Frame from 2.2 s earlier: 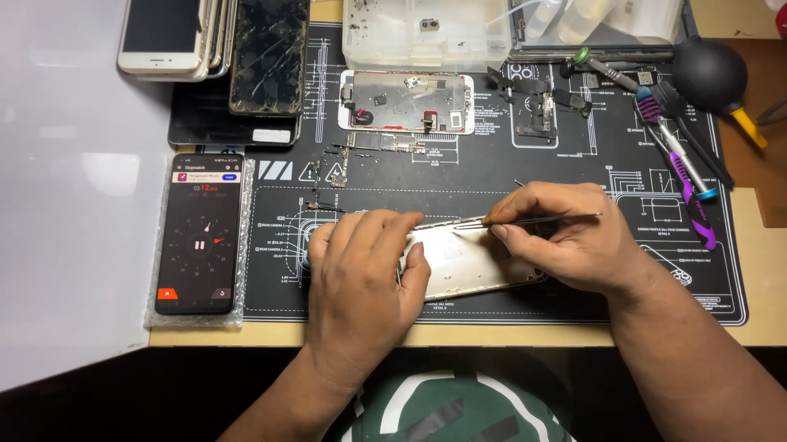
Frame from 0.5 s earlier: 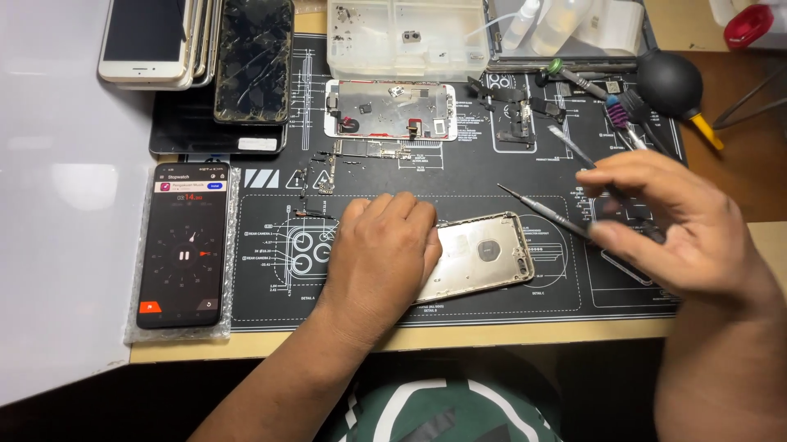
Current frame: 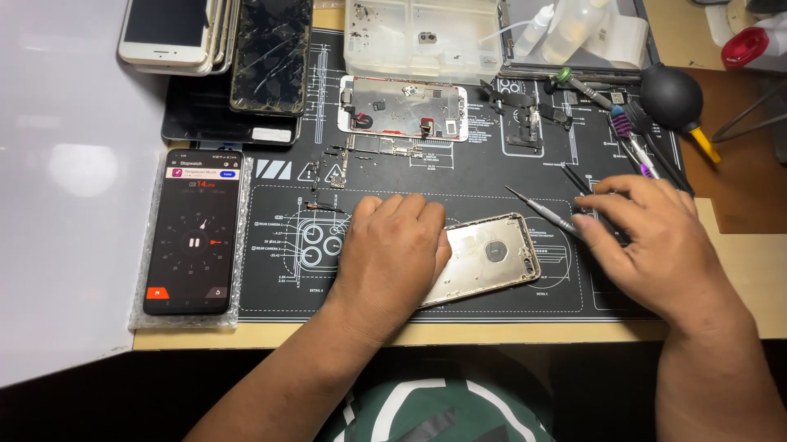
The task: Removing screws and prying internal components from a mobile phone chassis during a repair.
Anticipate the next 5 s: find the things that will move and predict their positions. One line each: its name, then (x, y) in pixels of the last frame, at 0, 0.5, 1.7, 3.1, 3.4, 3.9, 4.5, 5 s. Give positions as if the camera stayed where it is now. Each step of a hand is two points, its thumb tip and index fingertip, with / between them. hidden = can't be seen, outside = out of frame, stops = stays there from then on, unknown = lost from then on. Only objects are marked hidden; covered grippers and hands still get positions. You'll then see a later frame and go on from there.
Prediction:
slim silver precision screwdriver: (572, 230) (506, 213) (426, 184) (476, 189) (549, 216) (554, 239) (530, 256) (518, 258)
left hand: (434, 225)/(427, 239) (430, 235)/(423, 247) (425, 245)/(419, 247) (426, 236)/(422, 244) (426, 237)/(423, 246) (432, 240)/(427, 244) (447, 242)/(447, 222) (450, 239)/(445, 239)
right hand: (583, 223)/(580, 206) (484, 212)/(486, 202) (411, 186)/(405, 177) (460, 194)/(456, 183) (544, 220)/(540, 208) (546, 243)/(542, 229) (520, 258)/(514, 248) (512, 261)/(503, 252)

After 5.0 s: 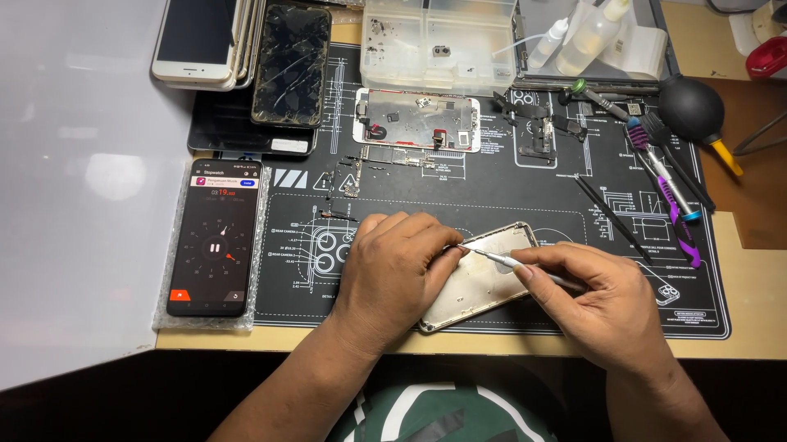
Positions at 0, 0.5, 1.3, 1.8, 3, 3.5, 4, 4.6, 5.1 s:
slim silver precision screwdriver: (529, 269) (535, 272) (526, 274) (526, 272) (525, 291) (514, 300) (510, 300) (503, 305) (497, 305)
left hand: (461, 249)/(457, 249) (461, 248)/(459, 249) (459, 249)/(455, 253) (463, 253)/(456, 244) (457, 243)/(444, 252) (449, 254)/(435, 264) (445, 255)/(436, 266) stops
right hand: (524, 272)/(515, 262) (525, 277)/(517, 264) (521, 277)/(512, 266) (525, 276)/(516, 264) (514, 289)/(515, 274) (505, 299)/(509, 283) (505, 299)/(507, 284) (484, 304)/(499, 278) (493, 304)/(500, 299)

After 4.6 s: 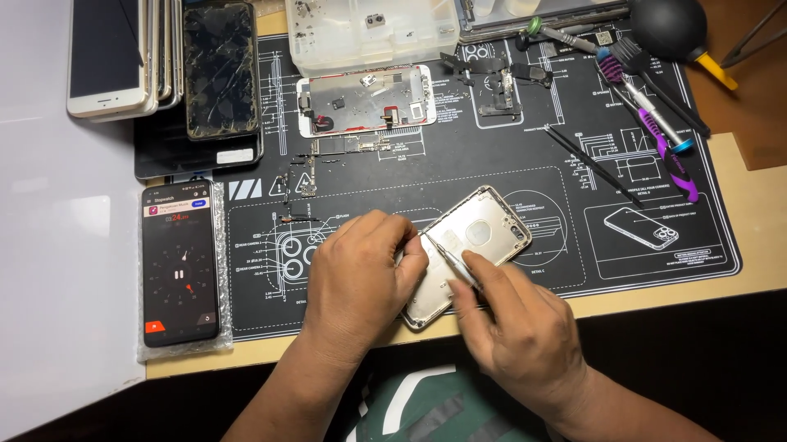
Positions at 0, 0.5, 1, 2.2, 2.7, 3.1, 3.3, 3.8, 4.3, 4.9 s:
right hand: (454, 285)/(466, 255) (464, 283)/(470, 276) (463, 279)/(464, 267) (475, 283)/(479, 269) (472, 279)/(475, 268) (470, 278)/(473, 267) (468, 276)/(471, 267) (466, 274)/(467, 265) (465, 273)/(469, 266) (464, 275)/(462, 262)

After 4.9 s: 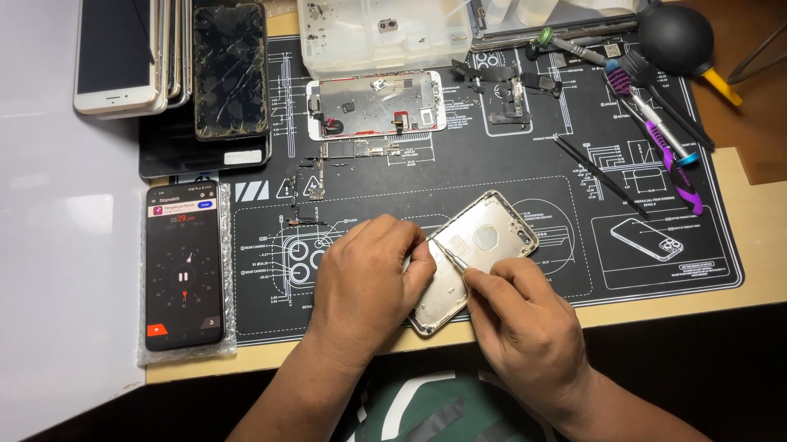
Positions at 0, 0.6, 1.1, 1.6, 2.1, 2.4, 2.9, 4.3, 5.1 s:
left hand: (414, 243)/(408, 256) (416, 246)/(408, 256) (415, 244)/(407, 256) (417, 245)/(409, 256) (417, 242)/(408, 257) (417, 243)/(408, 257) (419, 242)/(412, 251) (435, 241)/(433, 245) (440, 245)/(437, 243)

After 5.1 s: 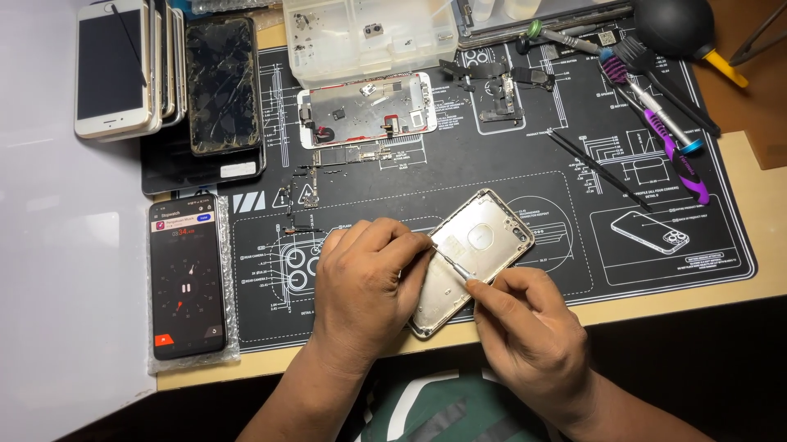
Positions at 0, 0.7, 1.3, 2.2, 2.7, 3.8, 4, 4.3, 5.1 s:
left hand: (431, 248)/(429, 247) (431, 245)/(427, 248) (432, 248)/(426, 249) (430, 250)/(426, 250) (430, 250)/(426, 250) (419, 257)/(416, 247) (415, 248)/(416, 253) (416, 242)/(409, 260) (417, 244)/(410, 260)

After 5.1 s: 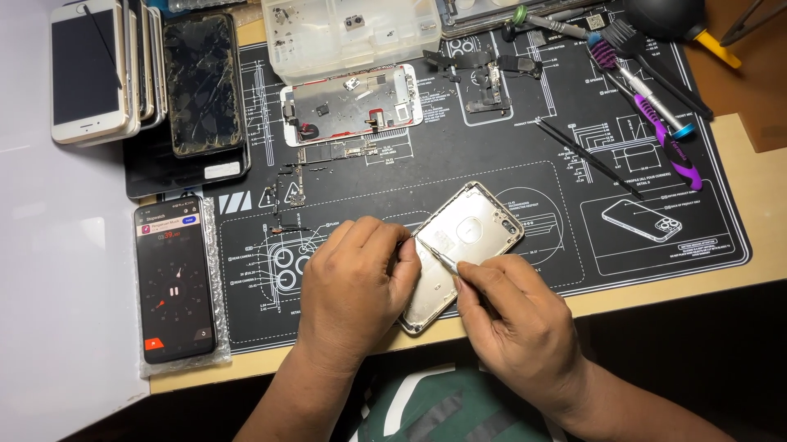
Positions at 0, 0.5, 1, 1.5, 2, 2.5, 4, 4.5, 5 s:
left hand: (404, 240)/(397, 256) (402, 244)/(400, 247) (405, 241)/(398, 248) (406, 240)/(399, 246) (405, 241)/(400, 246) (403, 242)/(398, 247) (412, 245)/(410, 247) stops

